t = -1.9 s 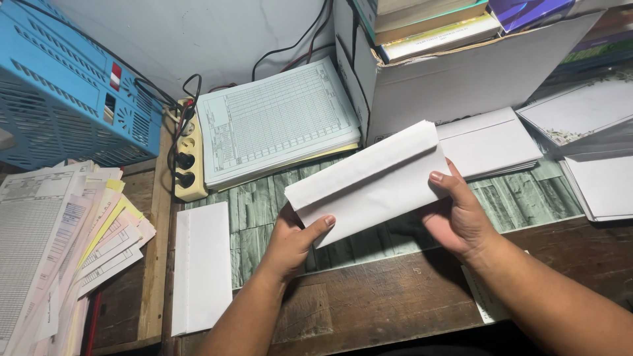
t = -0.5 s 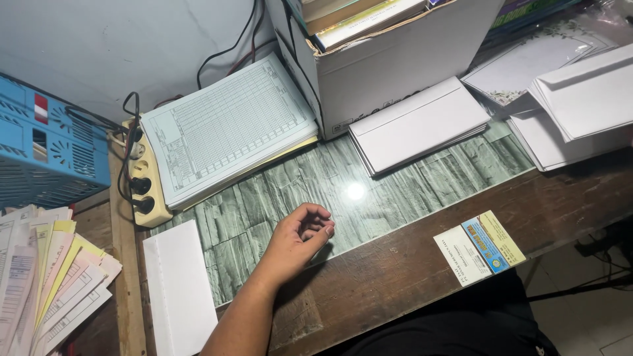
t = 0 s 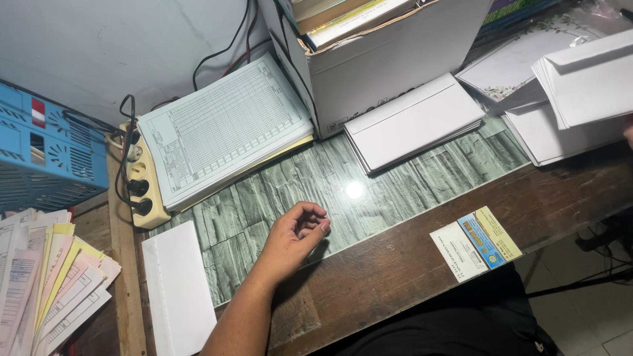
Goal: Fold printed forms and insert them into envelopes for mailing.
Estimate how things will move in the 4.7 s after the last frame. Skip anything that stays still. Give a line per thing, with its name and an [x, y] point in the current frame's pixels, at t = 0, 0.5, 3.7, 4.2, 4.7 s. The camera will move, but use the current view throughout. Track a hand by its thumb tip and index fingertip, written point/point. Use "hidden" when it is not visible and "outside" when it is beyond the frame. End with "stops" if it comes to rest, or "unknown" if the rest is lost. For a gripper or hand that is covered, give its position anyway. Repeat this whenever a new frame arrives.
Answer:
stack of white envelopes: hidden [592, 85] [518, 123] stops
left hand: [326, 228]/[323, 218] [328, 226]/[327, 218] [331, 225]/[330, 223] [327, 224]/[328, 222] [307, 217]/[309, 214]

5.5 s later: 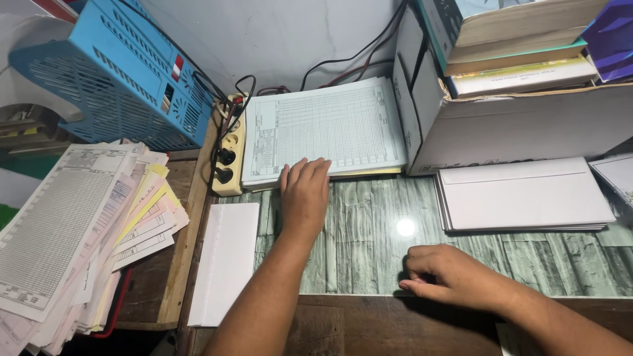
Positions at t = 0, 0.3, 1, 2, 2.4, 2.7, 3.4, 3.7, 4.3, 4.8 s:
pale blue printed form: [324, 130] [320, 131] [321, 135] [324, 139] [322, 142] [322, 138] [322, 139] [322, 140] [325, 140] [320, 149]
left hand: [326, 180]/[328, 162] [329, 182]/[329, 172] [334, 179]/[330, 173] [337, 184]/[332, 178] [338, 183]/[332, 178] [338, 183]/[332, 178] [338, 183]/[332, 178] [338, 184]/[332, 180] [338, 185]/[334, 179] [334, 188]/[334, 185]
right hand: [400, 286]/[425, 290] [396, 272]/[417, 278] [398, 263]/[412, 265] [394, 263]/[412, 266] [395, 261]/[412, 266] [395, 262]/[411, 267] [396, 262]/[412, 266] [399, 264]/[413, 270] [399, 262]/[413, 267] [400, 272]/[414, 278]

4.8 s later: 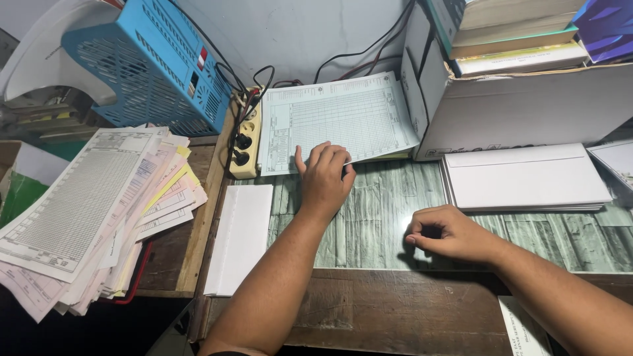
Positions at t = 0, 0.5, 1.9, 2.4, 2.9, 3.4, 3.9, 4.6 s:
pale blue printed form: [336, 129] [339, 130] [336, 139] [336, 151] [333, 150] [373, 142] [291, 202] [330, 197]
left hand: [348, 169]/[348, 165] [350, 172]/[349, 169] [352, 177]/[362, 167] [357, 176]/[366, 168] [356, 176]/[365, 169] [362, 211]/[364, 201] [327, 175]/[333, 163] [326, 178]/[324, 171]
right hand: [410, 242]/[422, 248] [408, 244]/[421, 248] [468, 284]/[441, 268] unknown

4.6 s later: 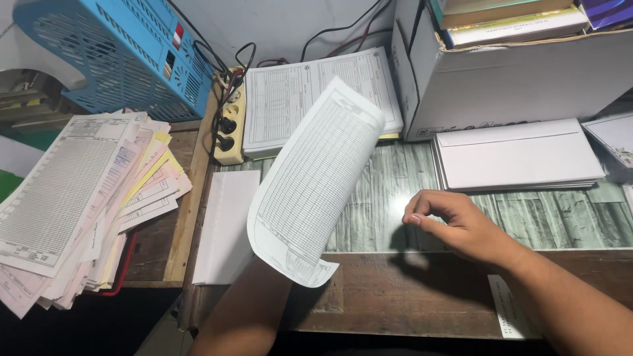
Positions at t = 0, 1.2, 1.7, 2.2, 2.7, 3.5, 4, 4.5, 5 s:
pale blue printed form: [316, 183] [368, 138] [352, 188] [370, 209] [350, 218] [352, 223] stops
left hand: [312, 163]/[310, 155] [314, 170]/[301, 154] [362, 216]/[349, 173] [376, 271]/[384, 203] [375, 248]/[375, 202] [360, 251]/[361, 189] [363, 252]/[360, 185] [373, 250]/[366, 183] [377, 252]/[367, 182]
right hand: [410, 218]/[420, 229] [458, 205]/[458, 196] [439, 227]/[444, 189] [435, 204]/[447, 170] [400, 240]/[386, 214] [395, 247]/[384, 213] stops

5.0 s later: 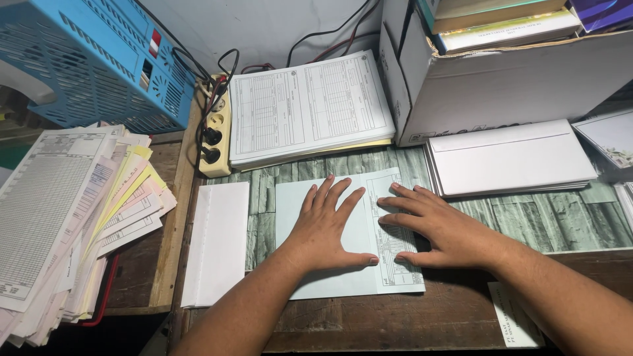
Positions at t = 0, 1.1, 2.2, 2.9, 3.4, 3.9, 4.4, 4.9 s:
left hand: [377, 263]/[363, 190] [376, 271]/[362, 197] [375, 278]/[362, 198] [377, 274]/[362, 198] stops
right hand: [394, 261]/[379, 223] [395, 272]/[379, 228] outside/[409, 286] [379, 234]/[395, 193] outside/[422, 301] [380, 223]/[375, 196] [372, 226]/[372, 183] [385, 231]/[383, 174]

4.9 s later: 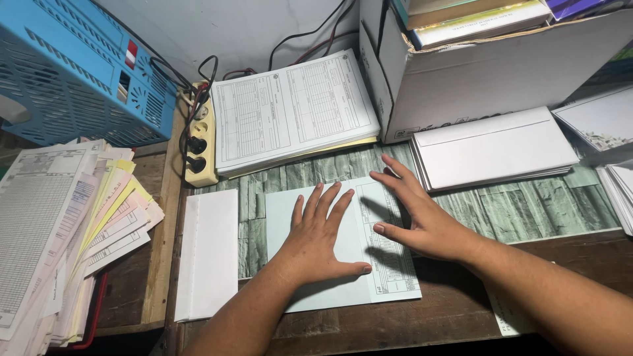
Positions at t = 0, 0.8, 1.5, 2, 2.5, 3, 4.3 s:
pale blue printed form: [342, 243] [340, 239] [347, 204] [340, 201] [342, 238] [345, 233] [345, 230]
left hand: [371, 271]/[351, 191] [368, 270]/[348, 186] [284, 191]/[263, 154] [254, 170]/[265, 162] [357, 264]/[359, 218] [355, 255]/[342, 233] [333, 234]/[334, 184]
right hand: [374, 230]/[368, 173] [389, 219]/[397, 167] [405, 216]/[410, 204] [396, 222]/[390, 215] [397, 223]/[381, 199] [381, 231]/[366, 212] [376, 236]/[371, 201]

